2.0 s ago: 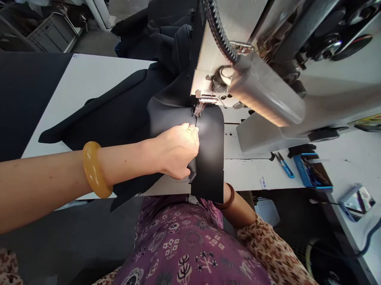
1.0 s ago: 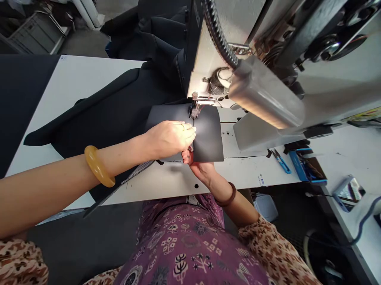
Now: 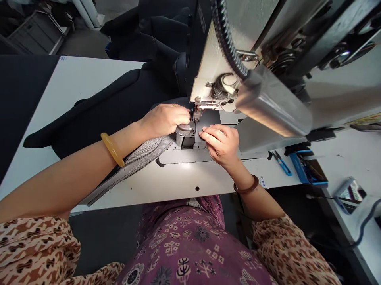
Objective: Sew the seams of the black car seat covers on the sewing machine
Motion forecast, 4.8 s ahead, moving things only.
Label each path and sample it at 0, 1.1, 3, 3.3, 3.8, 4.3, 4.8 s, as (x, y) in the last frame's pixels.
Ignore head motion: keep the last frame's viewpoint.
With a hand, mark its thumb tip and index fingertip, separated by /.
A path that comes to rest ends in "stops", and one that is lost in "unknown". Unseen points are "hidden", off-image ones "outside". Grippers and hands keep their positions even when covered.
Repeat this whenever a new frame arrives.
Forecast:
black seat cover with grey backing: (122, 111) (88, 108) (136, 113) hidden hidden hidden hidden
black seat cover with orange stitching: hidden hidden outside outside hidden (130, 81) (130, 136)
left hand: (185, 117)/(186, 127) (174, 112)/(183, 118) (125, 194)/(135, 199) (44, 249)/(74, 228) unknown
right hand: (206, 137)/(198, 136) (213, 130)/(203, 128) outside outside (137, 94)/(130, 101) (186, 161)/(180, 151) (178, 164)/(187, 171)

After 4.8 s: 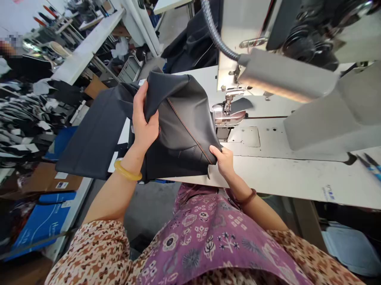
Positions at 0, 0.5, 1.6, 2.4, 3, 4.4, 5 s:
black seat cover with orange stitching: (176, 119) (174, 119) (145, 133) (133, 146) (144, 142) (141, 141) (140, 140)
left hand: (162, 108)/(149, 82) (157, 112)/(139, 94) (117, 145)/(103, 142) (115, 179)/(119, 177) (134, 171)/(123, 170) (138, 166)/(136, 164) (139, 165)/(137, 163)
right hand: (210, 147)/(218, 156) (210, 141)/(218, 151) (180, 151)/(196, 160) (146, 173)/(144, 174) (142, 181)/(138, 177) (137, 164)/(140, 163) (138, 156)/(143, 156)

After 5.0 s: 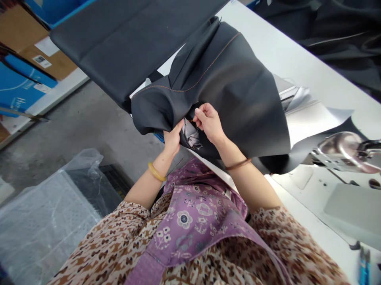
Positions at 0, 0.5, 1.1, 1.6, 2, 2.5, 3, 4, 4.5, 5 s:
black seat cover with orange stitching: (213, 91) (214, 91) (214, 92) (214, 91) (213, 91) (209, 90) (212, 89) (197, 99) (200, 101) (227, 94)
left hand: (185, 119)/(180, 114) (185, 118)/(179, 114) (184, 118)/(179, 113) (184, 120)/(179, 114) (184, 120)/(180, 116) (186, 119)/(178, 114) (185, 120)/(179, 114) (211, 132)/(208, 126) (196, 155)/(187, 153) (207, 120)/(205, 119)
right hand: (193, 108)/(200, 114) (192, 119)/(199, 120) (194, 112)/(201, 119) (192, 116)/(193, 109) (185, 126)/(191, 125) (228, 91)/(235, 98) (207, 107)/(205, 106) unknown

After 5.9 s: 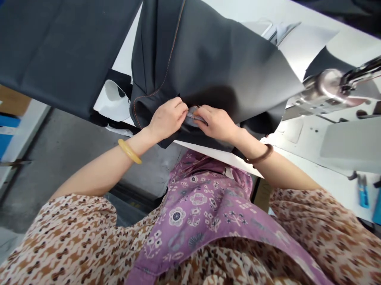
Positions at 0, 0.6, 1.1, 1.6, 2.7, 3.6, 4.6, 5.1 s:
black seat cover with orange stitching: (202, 71) (209, 71) (206, 73) (207, 75) (211, 78) (207, 80) (208, 81) (197, 77)
left hand: (184, 111)/(185, 113) (194, 118)/(194, 121) (189, 118)/(189, 122) (186, 121)/(192, 122) (187, 107)/(186, 110) (186, 120)/(182, 117) (185, 125)/(180, 120) (176, 115)/(178, 117)
right hand: (195, 120)/(194, 119) (194, 98)/(192, 103) (197, 121)/(195, 126) (192, 114)/(192, 119) (188, 116)/(190, 114) (186, 113)/(192, 117) (193, 124)/(198, 127) (180, 115)/(180, 116)

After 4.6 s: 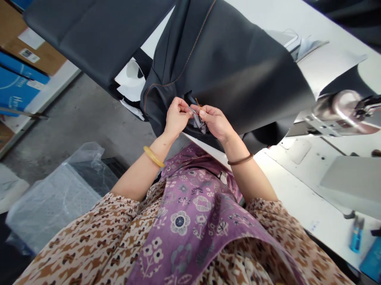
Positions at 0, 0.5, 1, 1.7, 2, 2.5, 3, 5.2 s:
black seat cover with orange stitching: (223, 75) (216, 70) (214, 68) (213, 71) (213, 70) (212, 67) (214, 68) (215, 83)
left hand: (191, 114)/(187, 108) (185, 102)/(187, 104) (183, 102)/(187, 103) (181, 97)/(182, 102) (182, 97)/(183, 103) (179, 97)/(179, 107) (185, 107)/(175, 118) (180, 140)/(181, 144)
right hand: (198, 111)/(202, 118) (189, 102)/(188, 103) (189, 106)/(186, 108) (186, 104)/(190, 105) (183, 105)/(186, 107) (190, 97)/(197, 103) (186, 107)/(201, 106) unknown

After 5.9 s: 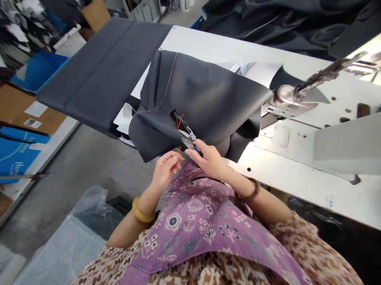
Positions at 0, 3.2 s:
blue thread snips: (192, 146) outside
left hand: (182, 156)/(183, 161) (292, 74)/(288, 75)
right hand: (183, 153)/(191, 153) (316, 103)/(307, 99)

